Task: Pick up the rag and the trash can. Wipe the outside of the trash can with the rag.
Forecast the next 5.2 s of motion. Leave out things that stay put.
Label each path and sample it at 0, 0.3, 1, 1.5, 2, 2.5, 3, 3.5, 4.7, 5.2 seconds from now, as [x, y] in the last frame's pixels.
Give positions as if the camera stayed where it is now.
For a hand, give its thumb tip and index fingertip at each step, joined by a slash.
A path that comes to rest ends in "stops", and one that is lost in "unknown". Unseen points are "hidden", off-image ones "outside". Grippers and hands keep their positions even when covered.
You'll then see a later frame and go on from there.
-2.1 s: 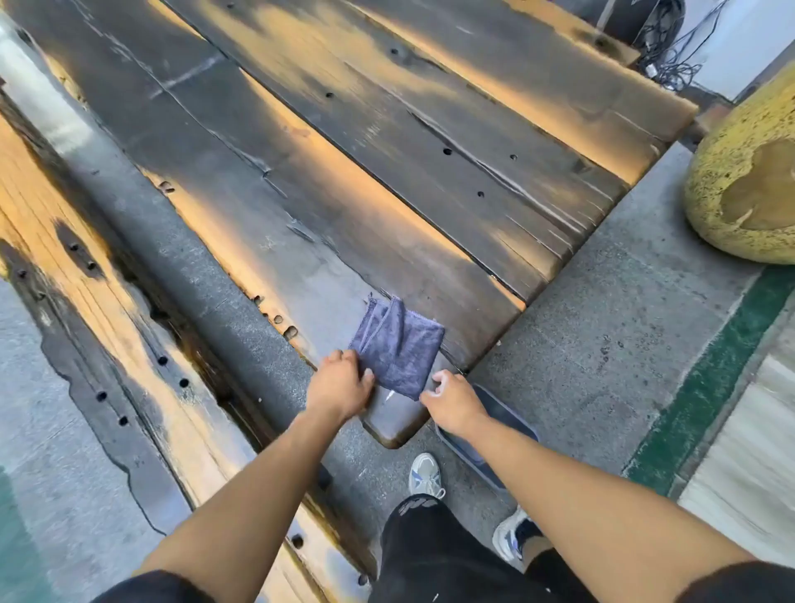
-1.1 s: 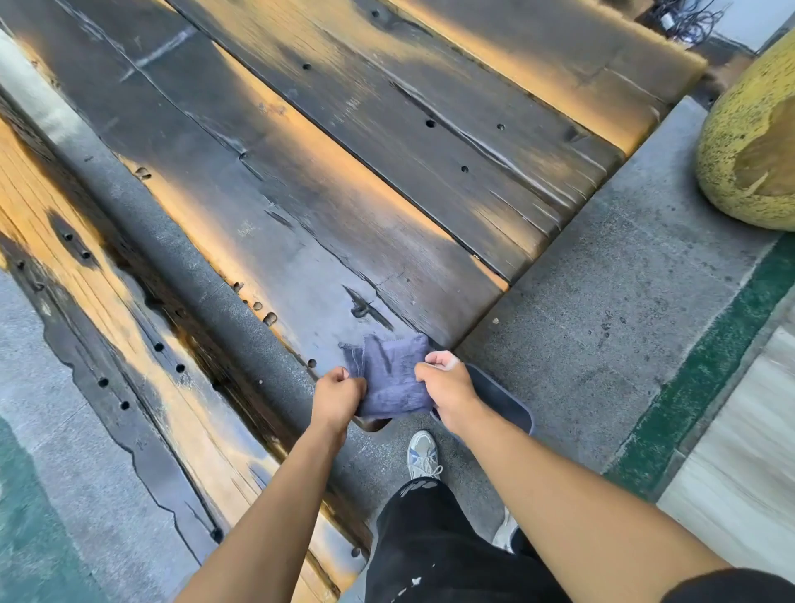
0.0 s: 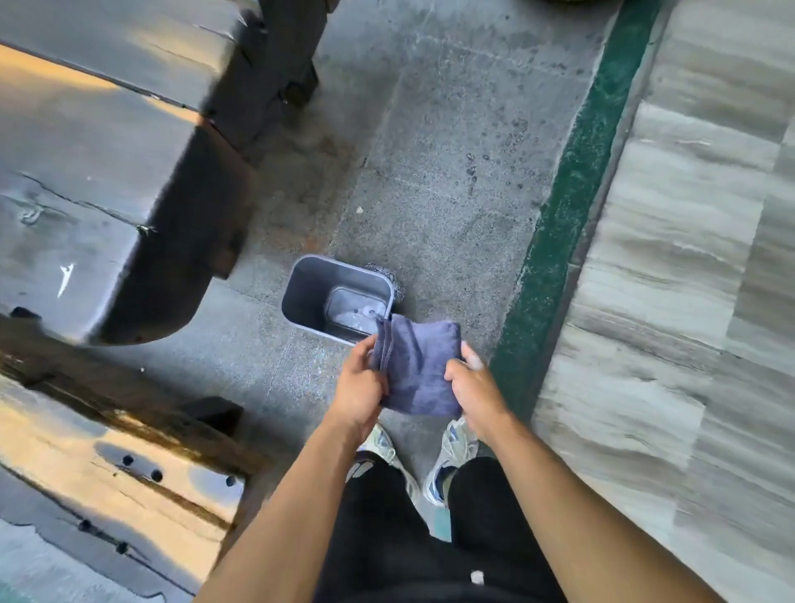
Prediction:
purple rag: [419, 364] [424, 343] [438, 300] [420, 281] [403, 293] [362, 296] [349, 292] [351, 296] [383, 280] [393, 279]
left hand: [379, 395]/[392, 343] [409, 369]/[407, 321] [395, 305]/[379, 298] [402, 297]/[399, 309] [349, 285]/[366, 295] [340, 277]/[359, 279] [327, 275]/[353, 285] [307, 282]/[312, 286] [310, 275]/[324, 293] [317, 274]/[325, 283]
right hand: [446, 373]/[437, 339] [424, 326]/[426, 329] [441, 288]/[457, 277] [422, 269]/[430, 257] [396, 281]/[402, 282] [358, 284]/[365, 284] [347, 285]/[351, 280] [348, 285]/[352, 279] [382, 271]/[387, 265] [392, 273]/[396, 267]

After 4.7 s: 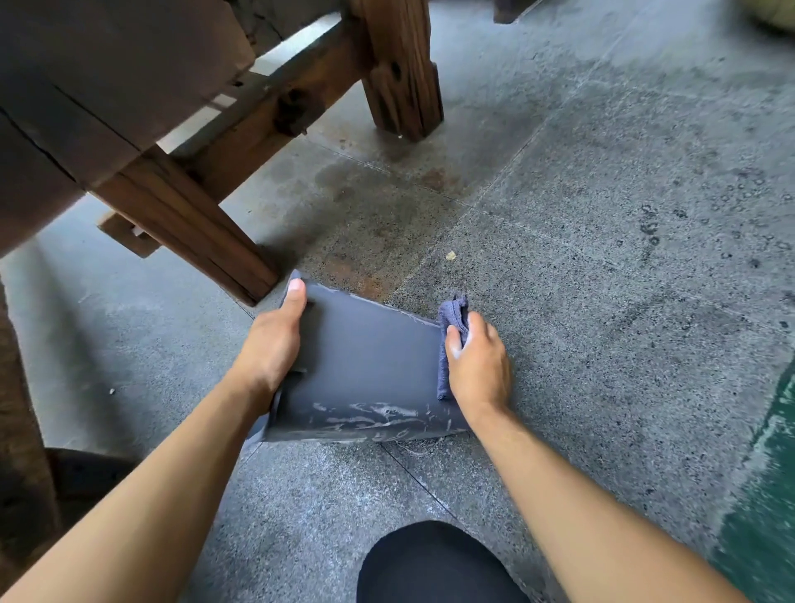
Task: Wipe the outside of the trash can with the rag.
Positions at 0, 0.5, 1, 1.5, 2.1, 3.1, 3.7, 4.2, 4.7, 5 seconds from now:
purple rag: [452, 344] [472, 349] [508, 373] [344, 328] [301, 293] [383, 325] [449, 334] [489, 358] [516, 379] [399, 358]
gray plastic trash can: [363, 369] [376, 367] [371, 380] [359, 415] [383, 390] [377, 397] [379, 399] [378, 404] [370, 408] [368, 406]
left hand: [296, 271]/[323, 325] [310, 273]/[332, 308] [293, 301]/[332, 319] [314, 304]/[349, 332] [313, 273]/[326, 300] [300, 319]/[336, 341] [295, 330]/[313, 334] [289, 345]/[302, 347] [281, 365]/[301, 369] [322, 348]/[341, 370]
right hand: [455, 326]/[468, 318] [474, 337]/[485, 328] [509, 352]/[518, 347] [335, 313]/[333, 293] [299, 280]/[316, 297] [383, 314]/[396, 325] [446, 319]/[456, 329] [487, 334]/[494, 348] [518, 338]/[516, 359] [398, 325]/[401, 336]

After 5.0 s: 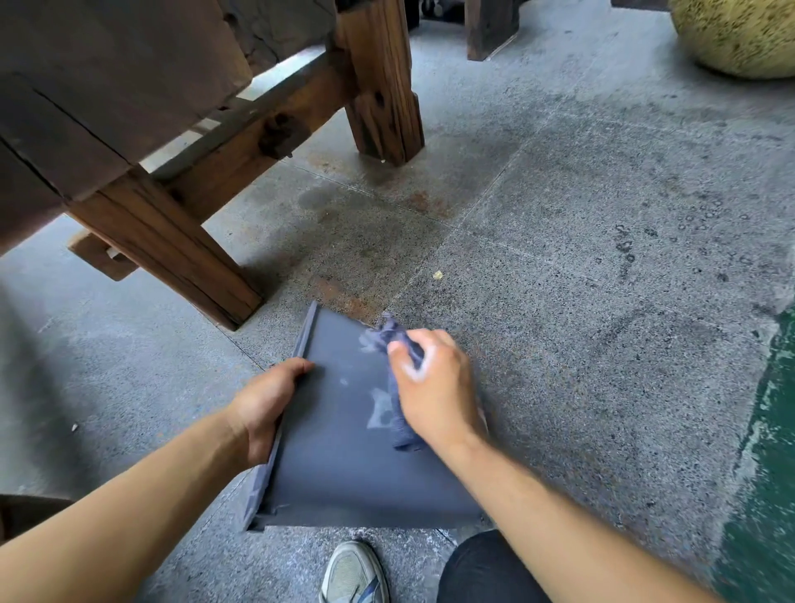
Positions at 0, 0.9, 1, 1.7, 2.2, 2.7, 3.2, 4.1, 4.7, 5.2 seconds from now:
purple rag: [400, 375] [330, 369] [345, 367] [429, 380] [467, 391] [515, 457] [518, 382] [374, 317] [361, 327] [441, 331]
gray plastic trash can: [365, 429] [377, 425] [377, 426] [377, 431] [377, 431] [380, 432] [404, 426] [423, 464] [442, 426] [434, 427]
left hand: [317, 368]/[338, 392] [299, 334]/[347, 370] [309, 342]/[341, 372] [314, 363]/[335, 385] [314, 363]/[334, 388] [303, 371]/[315, 364] [340, 339]/[365, 372] [361, 305]/[405, 326] [336, 296]/[388, 327] [350, 314]/[369, 347]
right hand: [398, 341]/[401, 353] [336, 362]/[342, 359] [349, 362]/[356, 357] [430, 370]/[438, 367] [466, 381]/[474, 378] [519, 430]/[520, 440] [520, 357]/[525, 350] [375, 310]/[381, 307] [366, 325]/[372, 323] [438, 325]/[444, 325]

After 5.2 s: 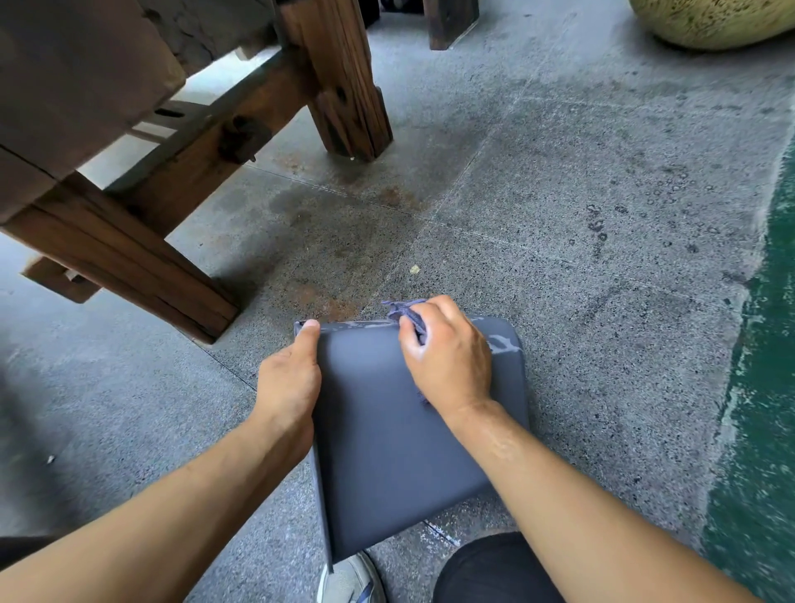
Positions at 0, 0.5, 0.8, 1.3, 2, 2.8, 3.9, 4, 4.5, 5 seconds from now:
purple rag: [411, 327] [475, 333] [501, 333] [523, 339] [346, 333] [322, 343] [467, 350] [484, 355] [526, 378] [461, 358]
gray plastic trash can: [410, 426] [414, 430] [409, 431] [374, 398] [377, 414] [384, 408] [381, 400] [388, 397] [388, 396] [377, 397]
left hand: [315, 318]/[337, 351] [314, 318]/[330, 348] [301, 319]/[319, 348] [296, 334]/[318, 343] [273, 316]/[330, 338] [289, 321]/[345, 350] [284, 335]/[323, 356] [290, 334]/[328, 356] [292, 340]/[329, 370] [284, 332]/[321, 365]
right hand: [408, 322]/[415, 321] [473, 317]/[478, 316] [499, 311]/[505, 310] [536, 310]/[527, 314] [340, 305]/[345, 299] [315, 301]/[322, 290] [466, 315]/[471, 313] [482, 319]/[489, 318] [532, 334]/[525, 347] [460, 361]/[452, 338]

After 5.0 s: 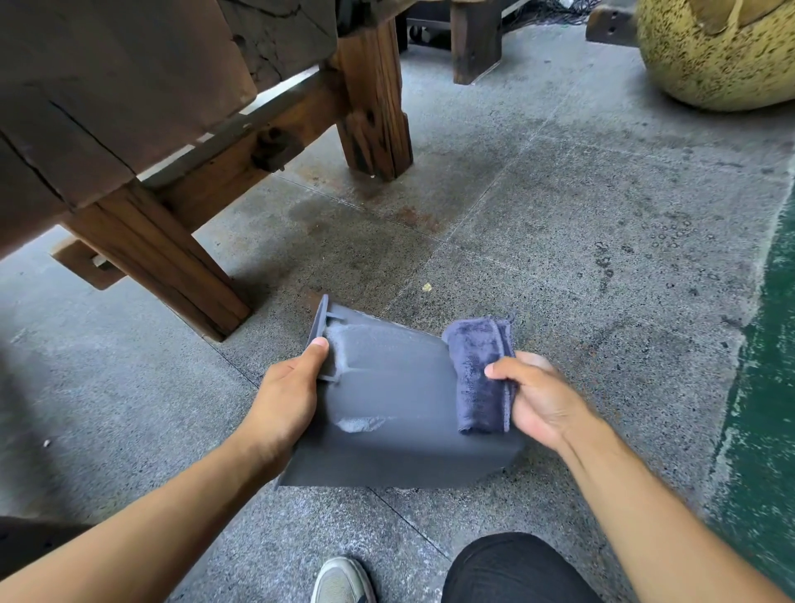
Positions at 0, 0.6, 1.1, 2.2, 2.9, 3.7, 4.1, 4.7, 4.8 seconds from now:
purple rag: [481, 373] [475, 347] [437, 349] [371, 302] [380, 316] [356, 345] [364, 365] [349, 420] [381, 419]
gray plastic trash can: [404, 402] [396, 403] [398, 399] [398, 400] [403, 395] [395, 398] [389, 397] stops
left hand: [321, 333]/[354, 367] [316, 332]/[346, 359] [323, 333]/[348, 365] [313, 321]/[349, 378] [315, 310]/[345, 368] [294, 315]/[335, 363] [287, 312]/[325, 353] [284, 307]/[324, 349] [293, 307]/[325, 349]
right hand: [480, 376]/[472, 354] [471, 351]/[454, 336] [426, 353]/[439, 281] [366, 311]/[371, 279] [377, 328]/[380, 295] [371, 358]/[338, 333] [396, 379]/[348, 359] [379, 429]/[351, 444] [403, 435]/[383, 452]

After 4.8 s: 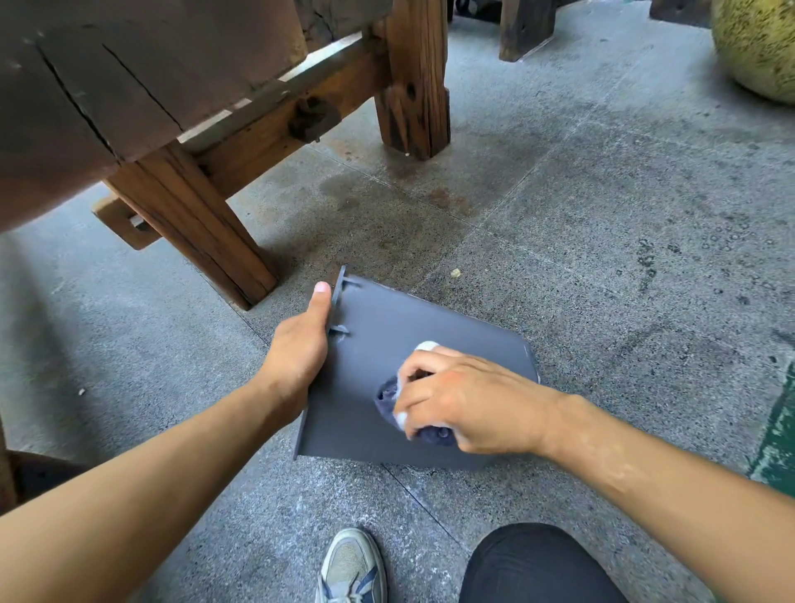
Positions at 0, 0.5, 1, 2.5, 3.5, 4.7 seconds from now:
purple rag: [410, 403] [527, 363] [511, 377] [578, 434] [471, 333] [453, 378]
gray plastic trash can: [414, 377] [411, 380] [411, 382] [410, 401] [431, 392] [420, 399]
left hand: [328, 282]/[356, 326] [340, 304]/[351, 324] [338, 315]/[347, 329] [319, 289]/[363, 337] [369, 314]/[402, 347] [364, 314]/[411, 350]
right hand: [431, 420]/[410, 436] [557, 349]/[510, 359] [541, 366]/[500, 383] [592, 425]/[570, 406] [481, 309]/[475, 301] [447, 376]/[436, 349]

